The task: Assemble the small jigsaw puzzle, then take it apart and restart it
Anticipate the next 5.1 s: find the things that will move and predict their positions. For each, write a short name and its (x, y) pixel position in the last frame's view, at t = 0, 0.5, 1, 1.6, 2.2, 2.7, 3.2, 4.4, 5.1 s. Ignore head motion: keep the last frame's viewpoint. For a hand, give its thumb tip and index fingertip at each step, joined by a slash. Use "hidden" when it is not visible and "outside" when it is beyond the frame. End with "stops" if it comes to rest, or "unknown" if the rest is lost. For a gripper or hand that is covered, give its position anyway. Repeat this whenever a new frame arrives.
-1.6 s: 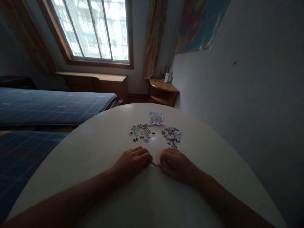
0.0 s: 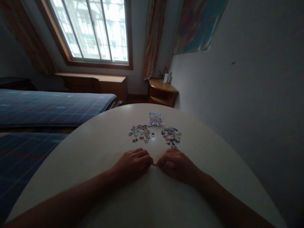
blue strip of joined puzzle pieces: (154, 165) (154, 165) (153, 164) (152, 160) (153, 160) (154, 158) (154, 159) (159, 160) (159, 160)
left hand: (148, 162)/(150, 165) (148, 163)/(150, 165) (147, 161)/(151, 163) (147, 160)/(149, 160) (147, 161)/(150, 161) (146, 161)/(150, 160) (147, 160)/(151, 160) (149, 164)/(157, 160) (148, 165)/(155, 160)
right hand: (161, 164)/(159, 166) (160, 164)/(158, 166) (159, 164)/(158, 164) (161, 161)/(159, 160) (161, 161)/(158, 160) (160, 160)/(157, 160) (159, 161)/(156, 160) (169, 145)/(165, 144) (175, 135)/(174, 131)

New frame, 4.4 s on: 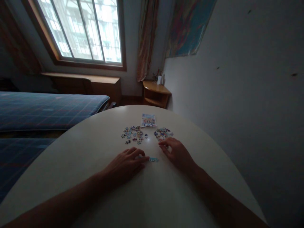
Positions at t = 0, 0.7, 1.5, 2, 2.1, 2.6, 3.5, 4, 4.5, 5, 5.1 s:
blue strip of joined puzzle pieces: (152, 160) (152, 160) (153, 159) (150, 156) (150, 156) (151, 157) (153, 158) (152, 158) (150, 158) (149, 154) (149, 155)
light blue puzzle piece: hidden hidden (179, 153) (160, 163) (160, 163) (159, 162) (157, 159) (156, 158) hidden hidden hidden
right hand: (161, 145)/(158, 144) (167, 134)/(167, 131) (181, 153)/(181, 155) (163, 162)/(162, 160) (164, 166)/(160, 161) (163, 164)/(159, 160) (161, 159)/(159, 158) (160, 159)/(155, 159) (158, 160)/(156, 159) (154, 159)/(154, 156) (154, 158)/(154, 155)

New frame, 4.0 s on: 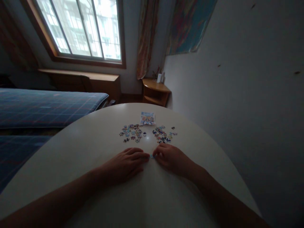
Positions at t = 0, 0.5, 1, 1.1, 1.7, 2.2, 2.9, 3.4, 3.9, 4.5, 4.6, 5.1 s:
blue strip of joined puzzle pieces: (151, 156) (148, 156) (147, 153) (147, 153) (147, 154) (146, 153) (145, 153) (145, 154) (145, 154) (142, 156) stops
blue patterned puzzle piece: hidden hidden hidden hidden hidden hidden hidden (122, 150) (139, 165) (143, 166) (144, 162) (144, 159)
left hand: (142, 168)/(151, 161) (139, 161)/(145, 159) (138, 159)/(144, 157) (137, 159)/(144, 157) (138, 162)/(146, 159) (135, 154)/(141, 148) (124, 142)/(126, 135) (122, 151)/(123, 152) (131, 158)/(136, 153) (135, 159)/(141, 156) stops
right hand: (158, 157)/(153, 157) (156, 158)/(154, 158) (153, 157)/(153, 155) (152, 156)/(152, 154) (153, 156)/(151, 154) (154, 156)/(151, 152) (154, 156)/(150, 154) (153, 156)/(150, 154) (151, 159)/(147, 155) (146, 167)/(143, 163) (147, 164)/(144, 160) (146, 159)/(143, 156)

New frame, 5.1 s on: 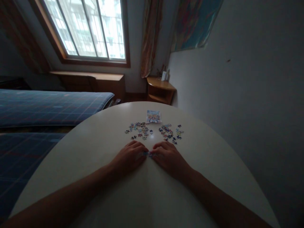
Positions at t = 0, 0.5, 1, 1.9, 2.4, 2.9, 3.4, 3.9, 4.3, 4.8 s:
left hand: (144, 156)/(148, 153) (144, 155)/(148, 153) (146, 161)/(152, 155) (145, 159)/(150, 155) (140, 148)/(144, 137) (136, 144)/(138, 130) (136, 142)/(137, 130) (133, 155)/(132, 157) (149, 175)/(159, 171) (144, 161)/(153, 157)
right hand: (153, 156)/(150, 153) (153, 157)/(151, 154) (161, 153)/(155, 150) (159, 153)/(155, 151) (159, 153)/(154, 151) (158, 153)/(153, 150) (159, 153)/(154, 150) (158, 154)/(154, 150) (160, 154)/(154, 150) (157, 166)/(155, 163)

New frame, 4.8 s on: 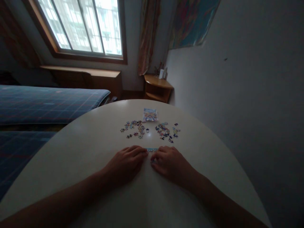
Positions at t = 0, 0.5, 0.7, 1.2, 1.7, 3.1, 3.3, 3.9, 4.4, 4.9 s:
blue patterned puzzle piece: (153, 161) (154, 159) (155, 159) (155, 155) (155, 155) stops
left hand: (140, 160)/(149, 156) (142, 163)/(152, 159) (142, 163)/(151, 159) (142, 163)/(151, 159) (142, 164)/(151, 159) (142, 163)/(151, 160) (142, 164)/(151, 160) (142, 164)/(151, 160) (142, 163)/(151, 159) (131, 138)/(133, 127)
right hand: (153, 165)/(151, 162) (156, 162)/(154, 158) (156, 162)/(156, 158) (155, 157)/(155, 155) (155, 157)/(156, 154) (159, 154)/(153, 154) (160, 153)/(152, 153) (162, 149)/(156, 148) stops

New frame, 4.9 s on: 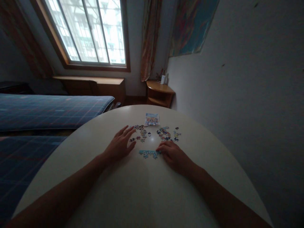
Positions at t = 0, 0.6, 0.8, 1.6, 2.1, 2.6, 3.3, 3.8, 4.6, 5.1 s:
small bluish puzzle piece: hidden hidden (122, 141) (137, 160) (159, 151) (157, 154) (158, 152) (157, 154) hidden hidden
left hand: (134, 142)/(136, 131) (123, 143)/(127, 140) (121, 143)/(125, 140) (142, 161)/(147, 157) (148, 168)/(154, 155) (146, 168)/(154, 157) stops
right hand: (163, 152)/(156, 152) (163, 153)/(156, 152) (163, 153)/(156, 152) (157, 154)/(153, 152) (161, 150)/(157, 148) (160, 155)/(156, 154) (160, 152)/(156, 150) (158, 157)/(155, 154) stops

